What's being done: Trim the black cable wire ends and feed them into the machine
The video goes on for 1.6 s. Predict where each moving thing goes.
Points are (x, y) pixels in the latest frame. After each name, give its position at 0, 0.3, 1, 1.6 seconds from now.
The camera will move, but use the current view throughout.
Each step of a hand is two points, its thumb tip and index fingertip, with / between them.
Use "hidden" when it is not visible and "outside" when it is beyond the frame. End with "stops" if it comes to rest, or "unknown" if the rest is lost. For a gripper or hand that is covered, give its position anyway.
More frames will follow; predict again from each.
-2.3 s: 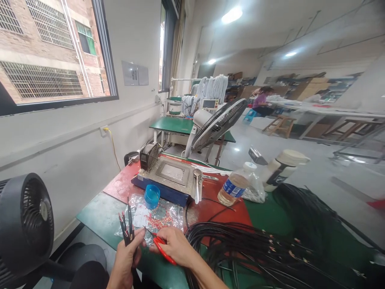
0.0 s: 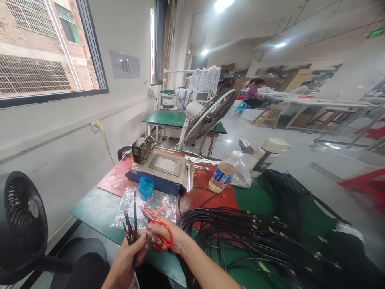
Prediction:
left hand: (145, 233)/(146, 246) (145, 234)/(147, 245) (144, 231)/(147, 238) (143, 228)/(143, 224)
right hand: (147, 225)/(154, 241) (146, 227)/(153, 242) (149, 219)/(150, 237) (144, 225)/(149, 231)

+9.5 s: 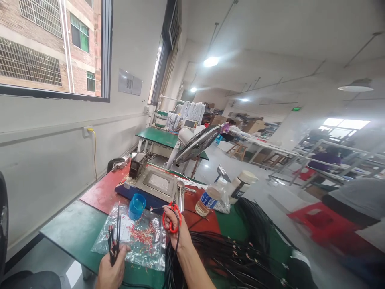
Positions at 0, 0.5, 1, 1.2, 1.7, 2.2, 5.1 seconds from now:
red-handled scissors: (173, 218) (180, 228) (141, 263) (149, 257) (150, 269) (151, 270) hidden
small bunch of black cables: hidden (113, 246) (111, 255) (105, 257) (112, 255) (111, 255) hidden
single black cable: (168, 208) (175, 219) (131, 255) (124, 262) (135, 250) (136, 250) hidden
right hand: (165, 208)/(164, 210) (170, 219)/(167, 218) (143, 261)/(136, 258) (142, 262)/(143, 262) (147, 265)/outside (148, 256)/(142, 287) unknown

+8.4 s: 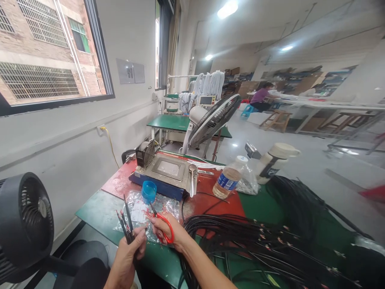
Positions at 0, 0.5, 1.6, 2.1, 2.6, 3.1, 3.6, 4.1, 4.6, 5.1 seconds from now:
red-handled scissors: (161, 223) (158, 228) (151, 230) (152, 231) (158, 224) (156, 228) stops
small bunch of black cables: (129, 230) (132, 233) (120, 235) (119, 235) (133, 235) (133, 238) (132, 237) stops
left hand: (146, 229)/(147, 235) (147, 232)/(149, 242) (135, 228)/(136, 237) (136, 231)/(137, 234) (146, 234)/(148, 245) (147, 237)/(149, 250) (147, 234)/(149, 247) (145, 233)/(147, 232) (145, 234)/(147, 232) (144, 234)/(147, 235)
right hand: (151, 217)/(154, 233) (150, 223)/(153, 240) (150, 231)/(154, 227) (150, 227)/(158, 234) (149, 224)/(153, 232) (149, 230)/(151, 237) (149, 224)/(151, 236) (148, 225)/(153, 237) stops

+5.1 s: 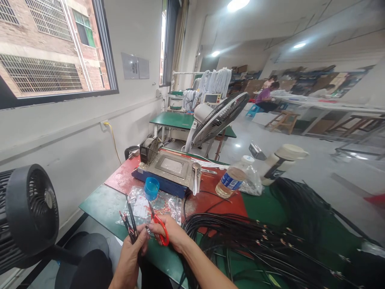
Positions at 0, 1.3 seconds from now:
red-handled scissors: (157, 222) (146, 243)
left hand: (147, 228)/(150, 230) (139, 225)/(142, 226)
right hand: (149, 222)/(153, 230) (144, 242)/(140, 238)

